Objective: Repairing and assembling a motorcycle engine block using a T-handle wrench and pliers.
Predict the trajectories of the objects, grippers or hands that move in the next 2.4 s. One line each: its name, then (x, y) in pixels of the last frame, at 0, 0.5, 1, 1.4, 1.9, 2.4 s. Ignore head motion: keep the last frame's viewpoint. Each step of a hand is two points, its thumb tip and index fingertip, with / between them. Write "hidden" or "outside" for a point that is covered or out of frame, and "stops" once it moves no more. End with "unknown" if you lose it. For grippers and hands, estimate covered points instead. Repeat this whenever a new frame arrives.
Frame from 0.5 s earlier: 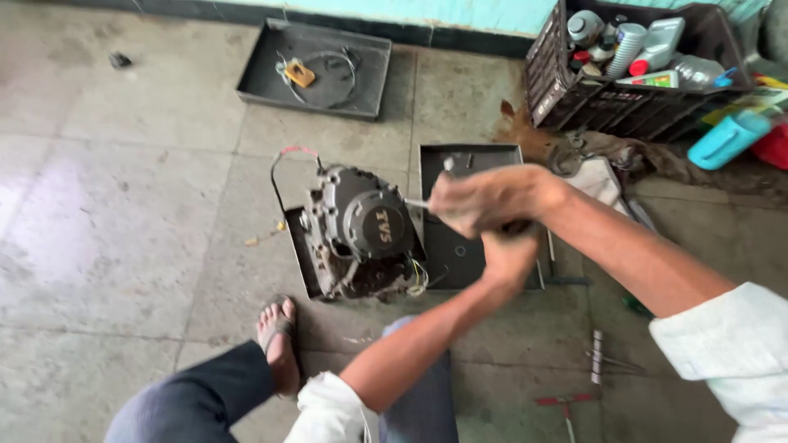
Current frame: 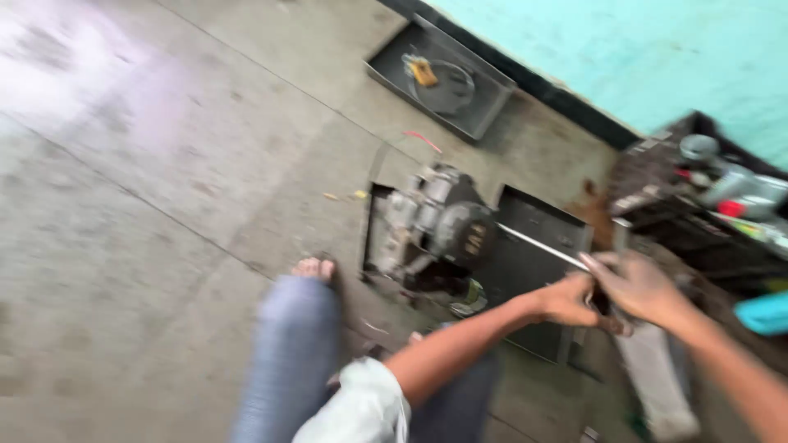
steel T-handle wrench: (571, 261) (598, 267) (598, 276) (588, 259) (532, 208) (548, 216)
left hand: (619, 331)/(621, 303) (548, 247)/(573, 252) (552, 248)/(563, 254) (551, 243)/(559, 246) (523, 192)/(528, 201) (514, 224)/(521, 205)
right hand: (587, 262)/(586, 270) (605, 308)/(603, 274) (619, 282)/(648, 228) (614, 270)/(578, 230) (559, 225)/(533, 203) (585, 219)/(587, 171)

